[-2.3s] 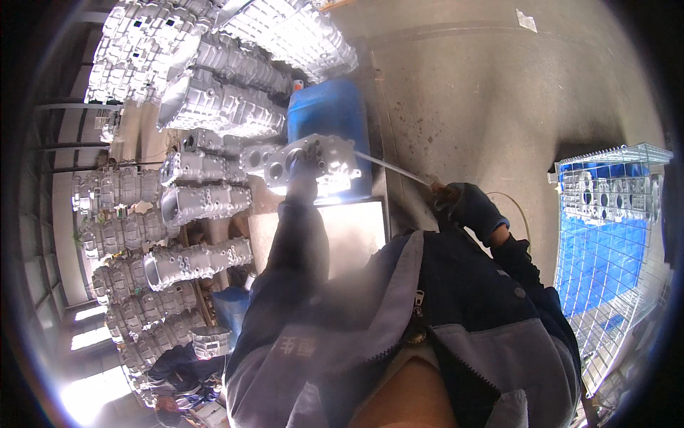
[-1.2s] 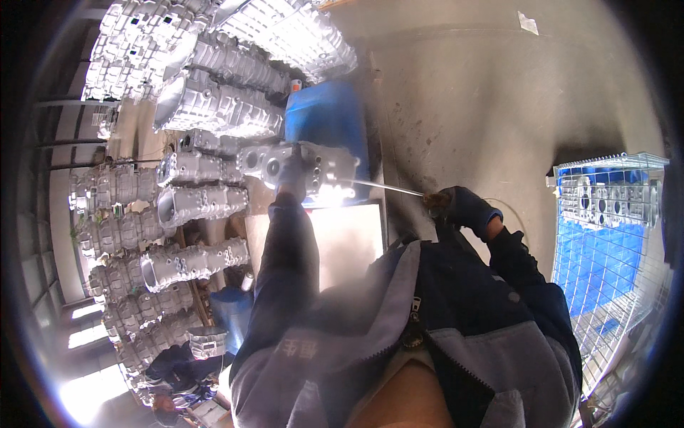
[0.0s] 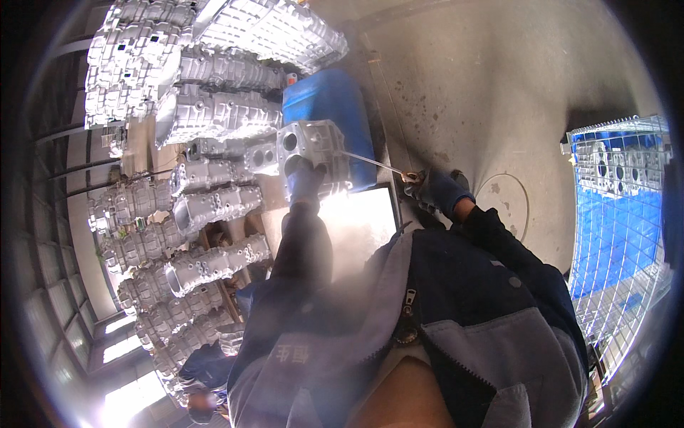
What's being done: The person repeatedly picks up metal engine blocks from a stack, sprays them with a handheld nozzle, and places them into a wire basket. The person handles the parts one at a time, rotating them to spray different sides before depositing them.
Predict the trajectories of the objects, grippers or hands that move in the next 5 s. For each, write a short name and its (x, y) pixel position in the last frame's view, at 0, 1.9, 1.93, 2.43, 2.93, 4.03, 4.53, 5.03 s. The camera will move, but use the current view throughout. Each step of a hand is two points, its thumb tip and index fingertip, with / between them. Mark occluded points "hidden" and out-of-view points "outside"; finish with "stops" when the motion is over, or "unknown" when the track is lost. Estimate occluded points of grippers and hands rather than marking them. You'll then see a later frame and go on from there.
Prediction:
silver cast metal housing: (313, 157) (314, 158) (313, 158) (314, 159) (313, 159) (322, 156) (289, 146) (313, 118)
long metal file with wooden handle: (389, 168) (381, 142) (381, 142) (388, 129) (381, 131) (389, 138) (393, 92) (408, 102)
left hand: (323, 164)/(309, 164) (323, 165)/(312, 165) (324, 166)/(312, 165) (326, 167)/(312, 168) (325, 166)/(311, 167) (302, 145)/(303, 142) (305, 146)/(295, 142) (339, 136)/(335, 127)
right hand: (437, 175)/(413, 173) (403, 156)/(412, 161) (403, 155)/(412, 161) (403, 154)/(410, 157) (404, 150)/(408, 145) (414, 139)/(423, 138) (439, 126)/(431, 119) (433, 137)/(429, 126)

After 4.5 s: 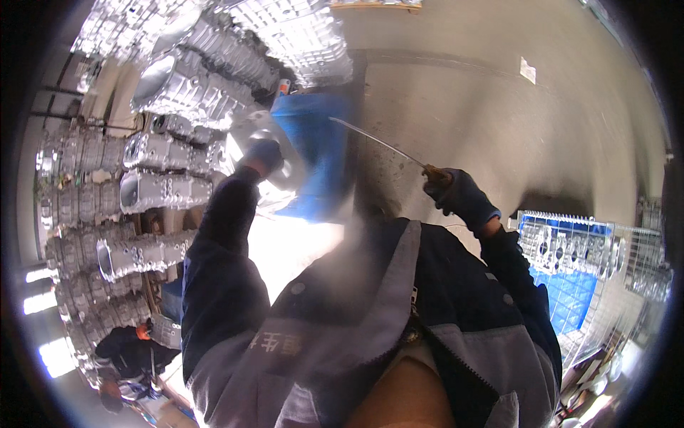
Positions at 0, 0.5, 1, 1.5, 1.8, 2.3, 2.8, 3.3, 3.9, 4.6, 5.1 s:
silver cast metal housing: (266, 158) (299, 138) (298, 136) (300, 139) (300, 137) (301, 139) (299, 139) (293, 135) (304, 163) (294, 166) (289, 165)
long metal file with wooden handle: (398, 151) (401, 159) (392, 154) (389, 158) (389, 157) (396, 146) (381, 150) (381, 162) (392, 139) (359, 192) (326, 195)
left hand: (282, 164)/(272, 156) (317, 164)/(316, 153) (317, 166)/(317, 156) (326, 152)/(328, 141) (317, 128)/(322, 115) (335, 140)/(334, 132) (339, 133)/(339, 125) (323, 156)/(316, 136) (283, 152)/(281, 148) (260, 166)/(250, 163) (271, 174)/(260, 166)
right hand: (428, 196)/(422, 186) (414, 200)/(412, 187) (412, 186)/(409, 185) (407, 191)/(407, 189) (410, 192)/(407, 188) (412, 185)/(408, 180) (410, 183)/(406, 175) (412, 178)/(412, 177) (435, 165)/(429, 165) (397, 190)/(390, 189) (353, 178)/(353, 175)

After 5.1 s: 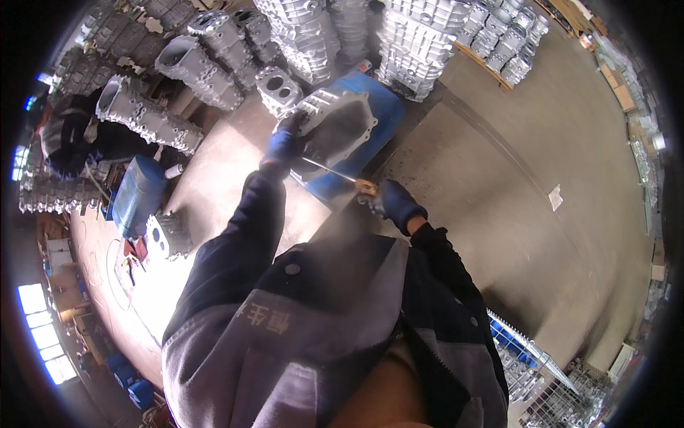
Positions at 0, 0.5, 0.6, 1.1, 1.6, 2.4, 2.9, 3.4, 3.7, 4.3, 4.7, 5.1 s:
silver cast metal housing: (331, 131) (320, 123) (320, 123) (319, 123) (321, 125) (314, 135) (310, 149) (308, 148) (306, 148) (300, 142) (313, 118) (313, 118)
long metal file with wooden handle: (344, 177) (351, 174) (380, 163) (387, 149) (378, 177) (441, 141) (425, 146) (413, 136) (396, 152) (400, 134) (366, 160) (346, 142)
left hand: (312, 127)/(307, 113) (296, 120)/(293, 105) (296, 120)/(293, 105) (285, 112)/(287, 107) (297, 121)/(293, 105) (291, 125)/(290, 115) (289, 149)/(287, 130) (282, 147)/(283, 131) (279, 148)/(278, 132) (275, 143)/(275, 129) (291, 114)/(285, 110) (293, 106)/(291, 102)
right hand: (377, 180)/(377, 177) (379, 193)/(382, 194) (397, 192)/(402, 193) (395, 183)/(402, 178) (409, 203)/(412, 204) (439, 185)/(437, 189) (429, 197)/(427, 196) (424, 187)/(428, 189) (417, 190)/(419, 189) (419, 180)/(421, 181) (389, 190)/(393, 181) (368, 148)/(381, 163)

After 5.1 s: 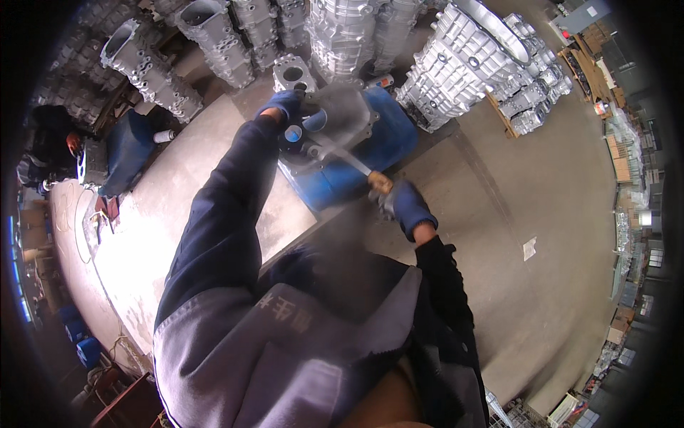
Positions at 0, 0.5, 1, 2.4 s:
silver cast metal housing: (327, 126) (335, 142) (325, 133) (290, 62)
long metal file with wooden handle: (356, 163) (383, 219) (408, 153) (331, 89)
left hand: (311, 109)/(308, 103) (322, 125)/(316, 112) (301, 121)/(300, 112) (235, 200)/(236, 202)
right hand: (378, 177)/(384, 192) (410, 239)/(415, 231) (424, 204)/(419, 197) (353, 109)/(361, 110)

